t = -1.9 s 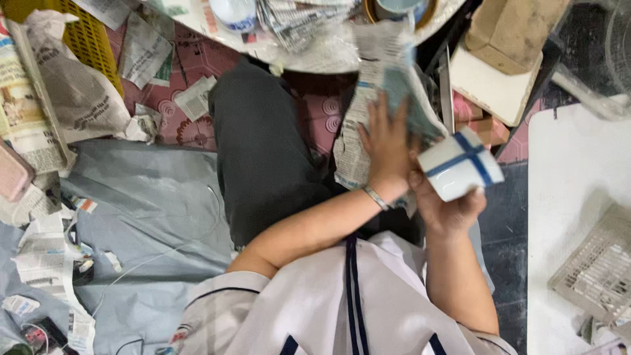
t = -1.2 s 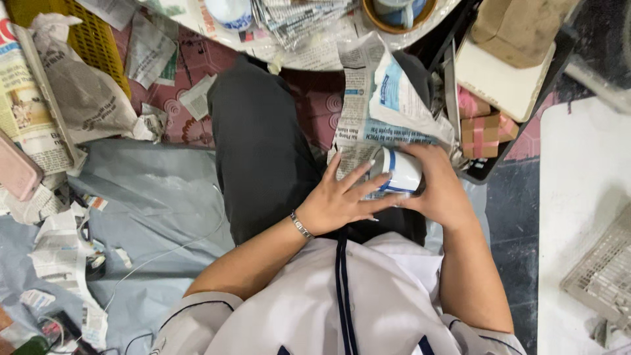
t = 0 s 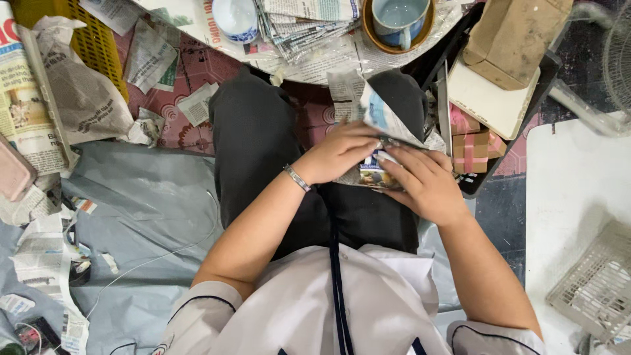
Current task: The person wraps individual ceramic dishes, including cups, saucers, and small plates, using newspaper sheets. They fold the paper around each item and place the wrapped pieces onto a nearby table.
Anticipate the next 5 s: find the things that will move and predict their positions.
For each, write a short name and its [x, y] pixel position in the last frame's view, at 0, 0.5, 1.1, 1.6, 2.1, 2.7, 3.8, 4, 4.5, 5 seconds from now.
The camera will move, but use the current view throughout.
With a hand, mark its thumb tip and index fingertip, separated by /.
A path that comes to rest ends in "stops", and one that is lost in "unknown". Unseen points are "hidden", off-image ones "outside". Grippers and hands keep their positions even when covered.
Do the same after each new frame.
newspaper sheet with blue patches: [383, 138] [375, 177] [372, 151] [374, 153] [354, 143] [354, 210] [352, 174] [364, 177] [361, 178] [364, 201]
left hand: [372, 149]/[382, 143] [380, 147]/[393, 148] [378, 212]/[374, 160] [369, 177]/[362, 148] [346, 181]/[333, 152] [368, 231]/[369, 172] [374, 205]/[349, 150] [373, 194]/[344, 147] [373, 200]/[357, 152] [377, 219]/[368, 170]
right hand: [386, 191]/[383, 159] [386, 232]/[375, 184] [390, 198]/[382, 159] [389, 188]/[376, 155] [369, 180]/[388, 142] [400, 230]/[402, 189] [381, 237]/[418, 211] [346, 233]/[354, 226] [353, 224]/[354, 200] [368, 211]/[364, 170]

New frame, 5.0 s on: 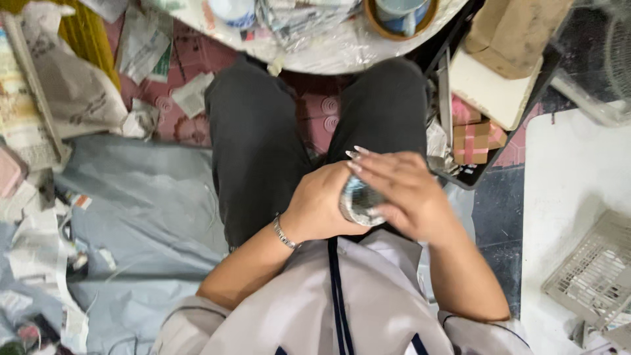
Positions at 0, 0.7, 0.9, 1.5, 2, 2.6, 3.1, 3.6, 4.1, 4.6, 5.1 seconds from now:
newspaper sheet with blue patches: [361, 199] [358, 201] [356, 197] [368, 194] [339, 139] [381, 180] [389, 180] [401, 194] [404, 195] [397, 188] [395, 184]
left hand: [374, 217]/[364, 168] [359, 215]/[370, 173] [362, 217]/[368, 169] [370, 220]/[365, 163] [381, 182]/[395, 167] [381, 173]/[415, 183] [391, 228]/[369, 159] [407, 215]/[412, 175] [404, 195]/[408, 174] [407, 207]/[410, 169] [403, 201]/[409, 172]
right hand: [366, 210]/[360, 168] [344, 244]/[350, 212] [341, 240]/[344, 207] [359, 227]/[382, 153] [371, 186]/[401, 129] [389, 188]/[386, 163] [377, 200]/[388, 154] [388, 191]/[404, 159] [413, 207]/[422, 187] [411, 187]/[434, 173] [406, 201]/[413, 183]

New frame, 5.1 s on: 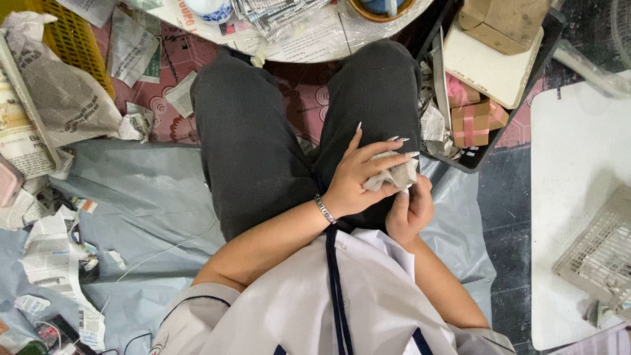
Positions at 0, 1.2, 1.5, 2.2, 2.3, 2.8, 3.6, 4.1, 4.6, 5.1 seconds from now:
newspaper sheet with blue patches: [392, 173] [387, 180] [385, 179] [384, 167] [385, 170] [385, 164] [392, 196] [382, 182] [368, 71] outside
left hand: [400, 189]/[405, 159] [385, 190]/[395, 178] [395, 178]/[398, 163] [368, 154]/[392, 129] [374, 163]/[393, 141] [351, 167]/[369, 116] [397, 213]/[403, 170] [386, 202]/[394, 152] [368, 103]/[385, 32] outside
right hand: [405, 190]/[411, 170] [386, 196]/[392, 171] [398, 199]/[423, 154] [373, 183]/[387, 163] [370, 182]/[383, 167] [391, 160]/[402, 135] [403, 147]/[375, 138] [400, 141]/[380, 135] [380, 69]/[375, 38] outside

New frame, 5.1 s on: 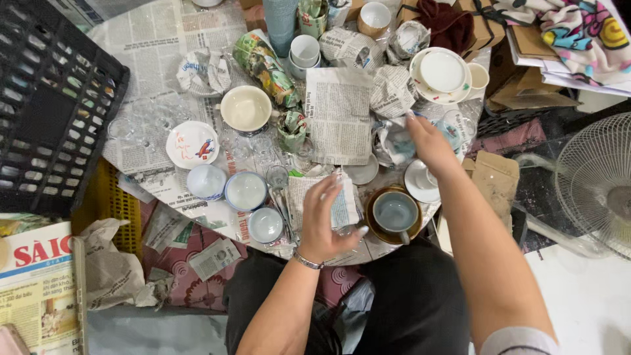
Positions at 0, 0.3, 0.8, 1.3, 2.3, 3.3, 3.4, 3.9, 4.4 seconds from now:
newspaper sheet with blue patches: [396, 142] [396, 137] [386, 130] stops
newspaper sheet with red Saigon masthead: [338, 115] [338, 115] [338, 115] [338, 115] [340, 114] [364, 292] [369, 298] outside [411, 338]
left hand: [365, 227]/[340, 185] [344, 213]/[318, 181] [332, 201]/[320, 180] [314, 191]/[314, 183] [324, 196]/[319, 184] [310, 253]/[304, 241] [326, 260]/[318, 248] [419, 327]/[427, 319] outside/[432, 301]
right hand: [410, 117]/[402, 121] [406, 117]/[411, 120] [392, 118]/[422, 105] [355, 172]/[374, 138] [374, 150]/[370, 139] [445, 289]/[435, 289] [448, 303]/[438, 298] [477, 354]/outside [498, 248]/[494, 245]

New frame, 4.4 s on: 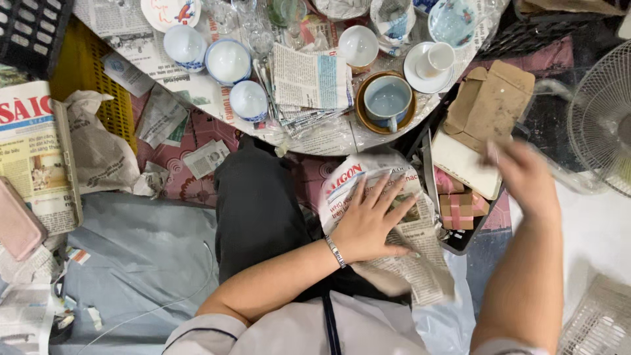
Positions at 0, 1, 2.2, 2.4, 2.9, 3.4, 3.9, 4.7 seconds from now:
newspaper sheet with red Saigon masthead: [386, 225] [377, 205] [382, 220] [386, 221] [392, 213] [380, 200] [382, 214] [390, 209]
small plain white cup: [437, 59] [400, 239] hidden hidden hidden hidden hidden hidden
left hand: [401, 247]/[411, 192] [391, 201]/[419, 176] [383, 272]/[393, 230] [386, 267]/[393, 231] [374, 223]/[374, 204] [368, 210]/[368, 204] [379, 260]/[375, 223] [390, 240]/[386, 209]
right hand: [488, 152]/[485, 152] [403, 261]/[400, 247] [420, 259]/[420, 250] [411, 242]/[421, 237] [420, 271]/[445, 267] [385, 235]/[383, 219] [393, 251]/[383, 216] [391, 251]/[403, 219]

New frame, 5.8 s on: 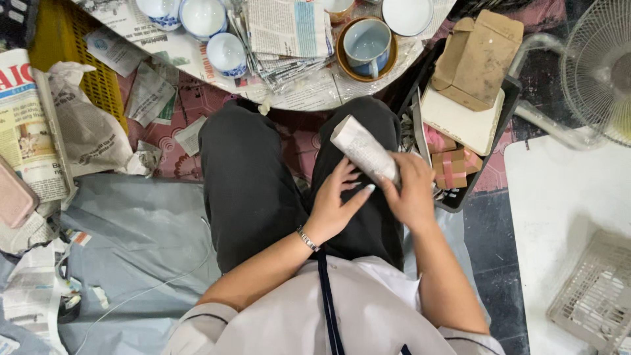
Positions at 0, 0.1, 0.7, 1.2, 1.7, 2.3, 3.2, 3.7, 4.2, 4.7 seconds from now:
newspaper sheet with red Saigon masthead: [365, 151] [360, 158] [360, 239] [351, 209] [352, 207] [359, 224] [326, 174] [386, 179] [391, 184] [369, 170]
left hand: [367, 193]/[346, 157] [368, 191]/[348, 153] [365, 241]/[354, 200] [366, 228]/[357, 189] [370, 229]/[354, 186] [362, 239]/[363, 210] [363, 179]/[364, 165] [362, 168]/[379, 168] [364, 169]/[389, 167] [388, 186]/[403, 178]
right hand: [383, 181]/[393, 156] [375, 190]/[384, 168] [394, 247]/[402, 227] [346, 260]/[365, 215] [355, 222]/[376, 180] [359, 230]/[337, 216] [368, 197]/[374, 145] [415, 229]/[422, 149] [397, 222]/[380, 157] [377, 192]/[439, 159]

